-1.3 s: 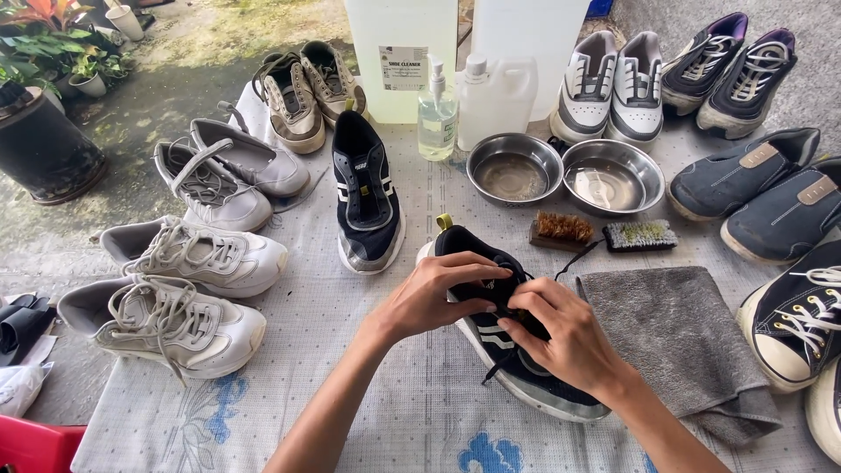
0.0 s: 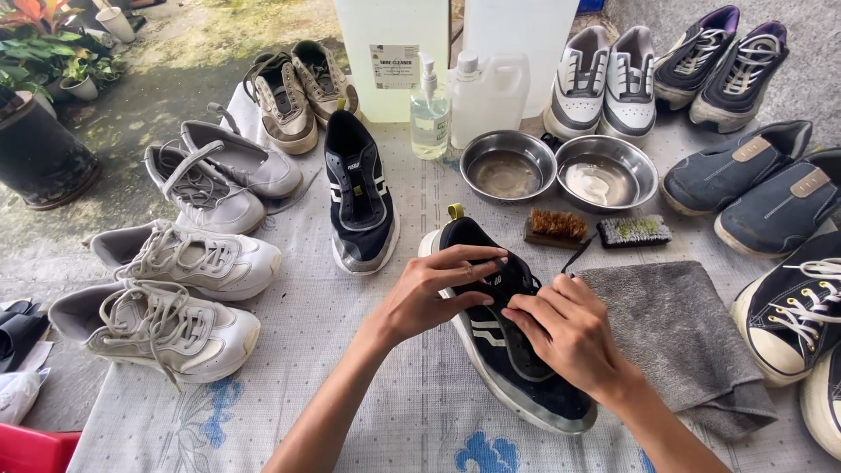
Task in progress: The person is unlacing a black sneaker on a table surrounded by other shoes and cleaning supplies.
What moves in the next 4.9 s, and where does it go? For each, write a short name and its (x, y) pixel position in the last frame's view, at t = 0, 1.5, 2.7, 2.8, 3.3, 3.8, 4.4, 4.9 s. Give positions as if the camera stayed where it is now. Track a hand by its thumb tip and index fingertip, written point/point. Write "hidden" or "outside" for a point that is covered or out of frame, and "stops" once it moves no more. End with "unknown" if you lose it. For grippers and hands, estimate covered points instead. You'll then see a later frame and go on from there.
black sneaker with white stripes: (510, 328) (505, 311) (499, 310) (498, 311) (498, 307) (495, 316) (503, 321) (492, 304)
black shoelace: (532, 296) (529, 286) (530, 276) (529, 282) (540, 284) (522, 299) (501, 274) (491, 266)
left hand: (495, 297)/(505, 266) (485, 282)/(489, 245) (487, 288)/(493, 255) (489, 289)/(495, 268) (485, 287)/(494, 272) (482, 314)/(497, 265) (486, 275)/(500, 263) (486, 266)/(483, 259)
right hand: (509, 306)/(508, 306) (550, 334)/(554, 336) (515, 323)/(527, 328) (519, 327)/(525, 332) (578, 294)/(587, 318) (516, 351)/(519, 341) (492, 277)/(498, 274) (496, 259)/(496, 265)

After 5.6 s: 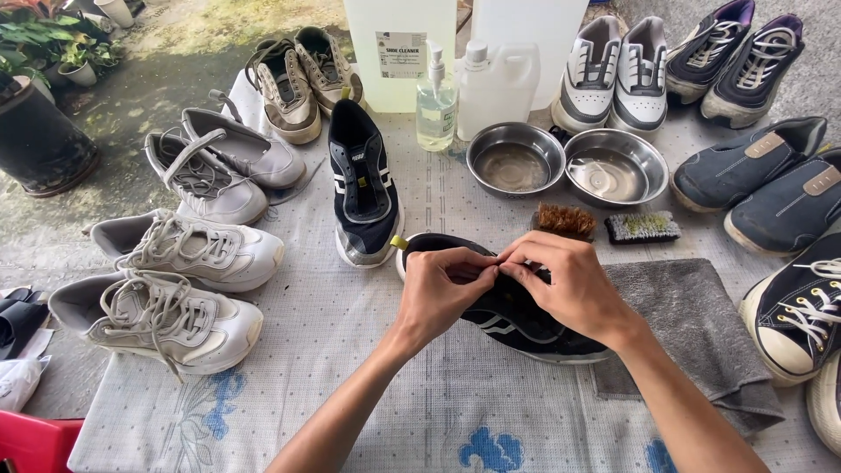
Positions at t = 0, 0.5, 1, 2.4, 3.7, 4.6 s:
black sneaker with white stripes: (506, 300) (505, 301) (510, 302) (509, 305) (507, 310) (506, 316)
left hand: (502, 270)/(498, 260) (499, 270)/(497, 260) (501, 269)/(498, 254) (509, 279)/(502, 256) (477, 271)/(490, 269) (477, 283)/(489, 272)
right hand: (500, 263)/(509, 275) (521, 238)/(529, 233) (510, 257)/(509, 259) (513, 253)/(513, 256) (509, 257)/(509, 262) (503, 274)/(504, 279)

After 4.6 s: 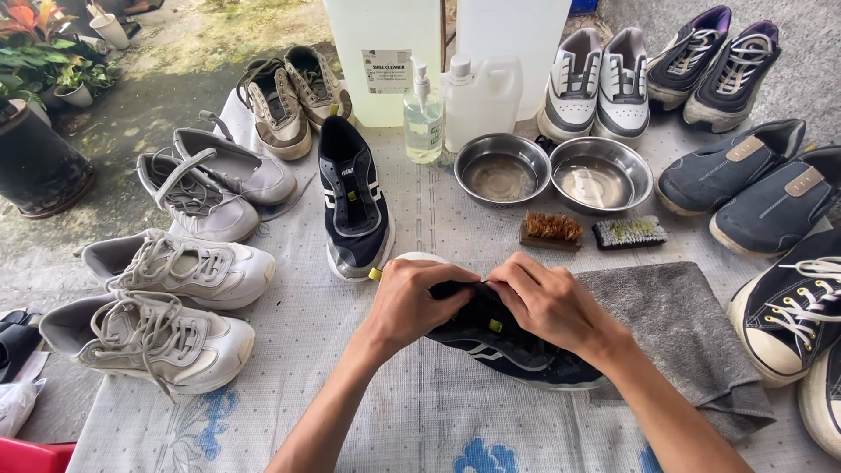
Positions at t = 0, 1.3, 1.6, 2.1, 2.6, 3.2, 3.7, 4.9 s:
black sneaker with white stripes: (494, 325) (501, 324) (499, 328) (497, 341) (500, 335) (502, 327) stops
black shoelace: (486, 281) (511, 268) (512, 275) (534, 302) (543, 292) (526, 279) (538, 287) (545, 288)
left hand: (465, 292)/(476, 281) (487, 295)/(489, 279) (489, 289)/(489, 279) (508, 298)/(499, 282) (496, 285)/(495, 279) (470, 276)/(490, 262) (477, 279)/(491, 263) (494, 300)/(483, 277)
right hand: (491, 282)/(492, 287) (501, 272)/(500, 262) (503, 277)/(501, 273) (524, 277)/(516, 246) (537, 264)/(537, 229) (491, 276)/(488, 263) (524, 257)/(528, 273) (526, 256)/(535, 259)

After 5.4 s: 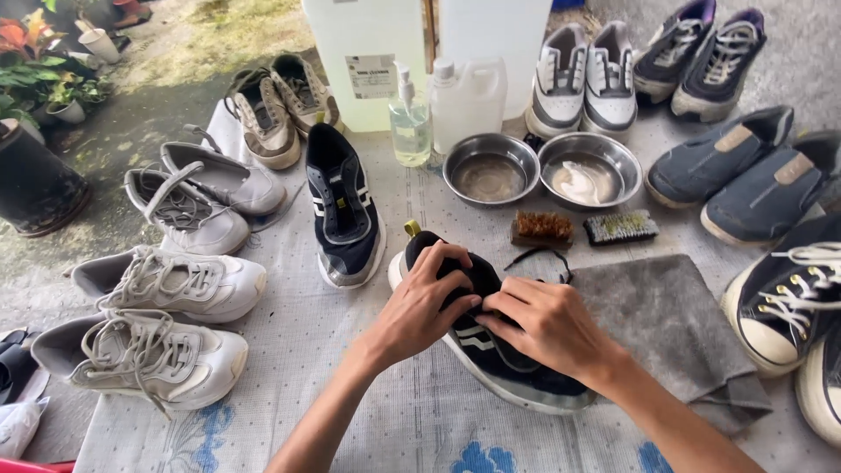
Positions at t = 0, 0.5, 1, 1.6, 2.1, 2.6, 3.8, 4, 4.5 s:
black sneaker with white stripes: (493, 328) (485, 328) (479, 325) (476, 326) (462, 304) (476, 306) (463, 293) (461, 294) (467, 297)
black shoelace: (536, 265) (527, 269) (525, 267) (526, 271) (500, 283) (509, 279) (501, 288) (510, 275) (496, 279)
left hand: (476, 299)/(464, 293) (473, 302)/(463, 294) (465, 297)/(462, 290) (468, 304)/(471, 306) (460, 293)/(462, 291) (474, 302)/(478, 301) (453, 284)/(457, 281) (453, 285)/(463, 287) (467, 296)/(473, 295)
right hand: (481, 312)/(487, 310) (489, 320)/(494, 318) (499, 312)/(499, 312) (479, 327)/(482, 313) (501, 322)/(503, 323) (488, 311)/(495, 302) (544, 300)/(546, 309) (562, 286)/(559, 292) (489, 304)/(493, 291)

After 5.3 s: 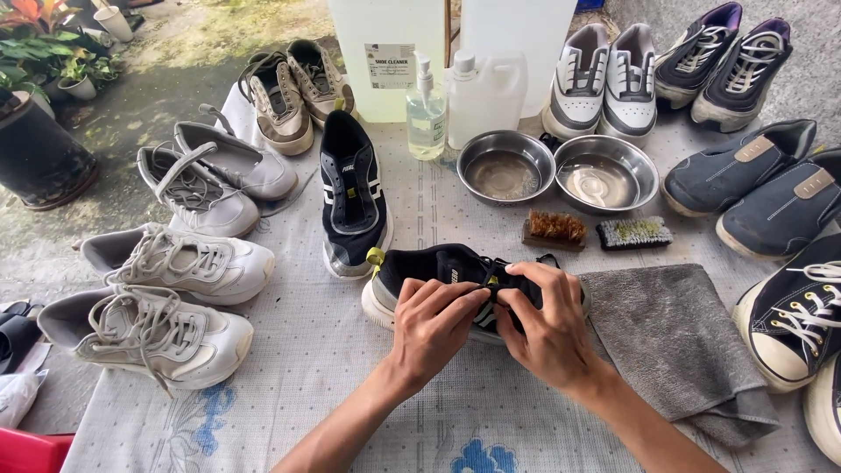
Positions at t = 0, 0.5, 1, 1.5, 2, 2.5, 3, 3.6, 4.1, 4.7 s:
black sneaker with white stripes: (476, 294) (487, 298) (456, 280) (466, 288) (465, 284) (470, 293) (469, 296) (482, 298) (472, 301) (473, 301)
black shoelace: (506, 279) (514, 311) (525, 293) (517, 333) (505, 328) (515, 368) stops
left hand: (478, 293)/(486, 291) (480, 287)/(487, 287) (450, 278)/(467, 274) (466, 294)/(481, 291) (461, 279)/(472, 275) (475, 307)/(470, 299) (487, 359)/(483, 337) (465, 292)/(488, 277) (464, 301)/(472, 290) (466, 294)/(470, 298)
right hand: (493, 307)/(502, 293) (520, 338)/(528, 352) (578, 330)/(588, 326) (497, 322)/(520, 303) (493, 318)/(505, 328) (512, 291)/(500, 275) (490, 305)/(500, 280) (494, 304)/(498, 297) (481, 307)/(491, 299) (493, 289)/(496, 298)

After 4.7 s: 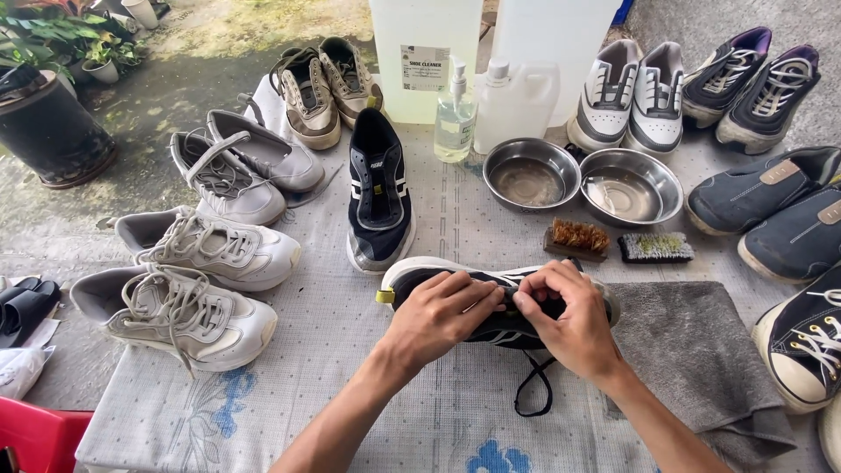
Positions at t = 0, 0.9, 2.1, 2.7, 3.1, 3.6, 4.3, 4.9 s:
black sneaker with white stripes: (499, 304) (503, 306) (510, 307) (515, 310) stops
black shoelace: (534, 371) (534, 372) (542, 371) (545, 374) (546, 372) (551, 352) (572, 315) (573, 317)
left hand: (496, 296)/(498, 301) (504, 298)/(502, 296) (510, 310)/(508, 307) (512, 312)/(508, 309) (509, 311)/(505, 309) (512, 310)/(508, 305) stops
right hand: (519, 294)/(521, 303) (533, 279)/(534, 284) (528, 298)/(525, 304) (528, 293)/(517, 277) (531, 303)/(521, 303) (562, 282)/(555, 284) (628, 255)/(628, 255) (655, 249)/(652, 250)

